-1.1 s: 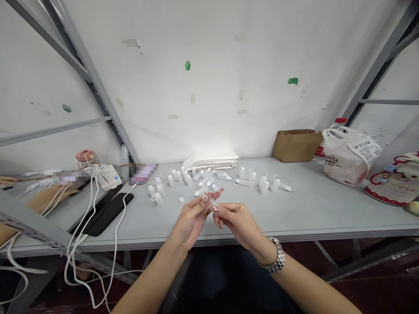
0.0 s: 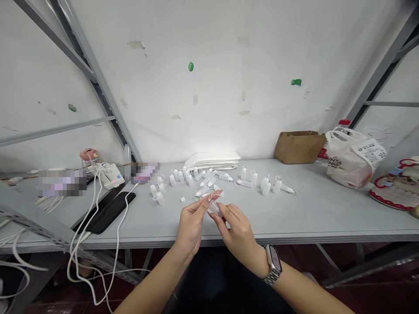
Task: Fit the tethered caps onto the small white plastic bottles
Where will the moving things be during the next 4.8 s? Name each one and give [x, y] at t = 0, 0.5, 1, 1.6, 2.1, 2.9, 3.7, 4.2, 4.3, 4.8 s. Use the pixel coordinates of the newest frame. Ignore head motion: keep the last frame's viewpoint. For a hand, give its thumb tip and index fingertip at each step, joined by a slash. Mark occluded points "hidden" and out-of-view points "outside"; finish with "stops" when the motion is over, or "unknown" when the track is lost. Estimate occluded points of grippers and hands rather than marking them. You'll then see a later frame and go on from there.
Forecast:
left hand: [211, 197]/[218, 194] [213, 197]/[221, 201] [208, 195]/[216, 195] [213, 199]/[223, 206] [200, 189]/[216, 190] [211, 197]/[218, 198] [208, 198]/[216, 195] [211, 200]/[218, 203] [213, 201]/[218, 202] [214, 205]/[217, 200]
right hand: [216, 215]/[212, 209] [219, 207]/[215, 222] [214, 213]/[215, 210] [216, 214]/[219, 222] [216, 205]/[211, 210] [216, 209]/[215, 224] [211, 215]/[208, 211] [214, 216]/[210, 222] [214, 215]/[211, 221] [211, 221]/[208, 215]

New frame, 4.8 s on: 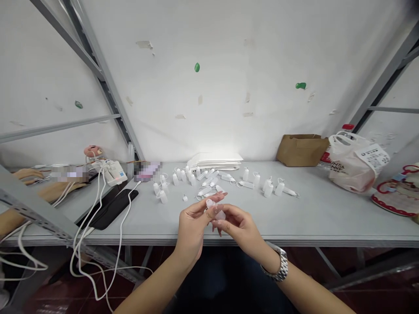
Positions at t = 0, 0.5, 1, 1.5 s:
left hand: [218, 204]/[221, 199] [208, 195]/[216, 195] [210, 199]/[220, 201] [216, 203]/[223, 204]
right hand: [215, 220]/[212, 214] [221, 215]/[219, 201] [223, 216]/[219, 213] [224, 209]/[227, 225]

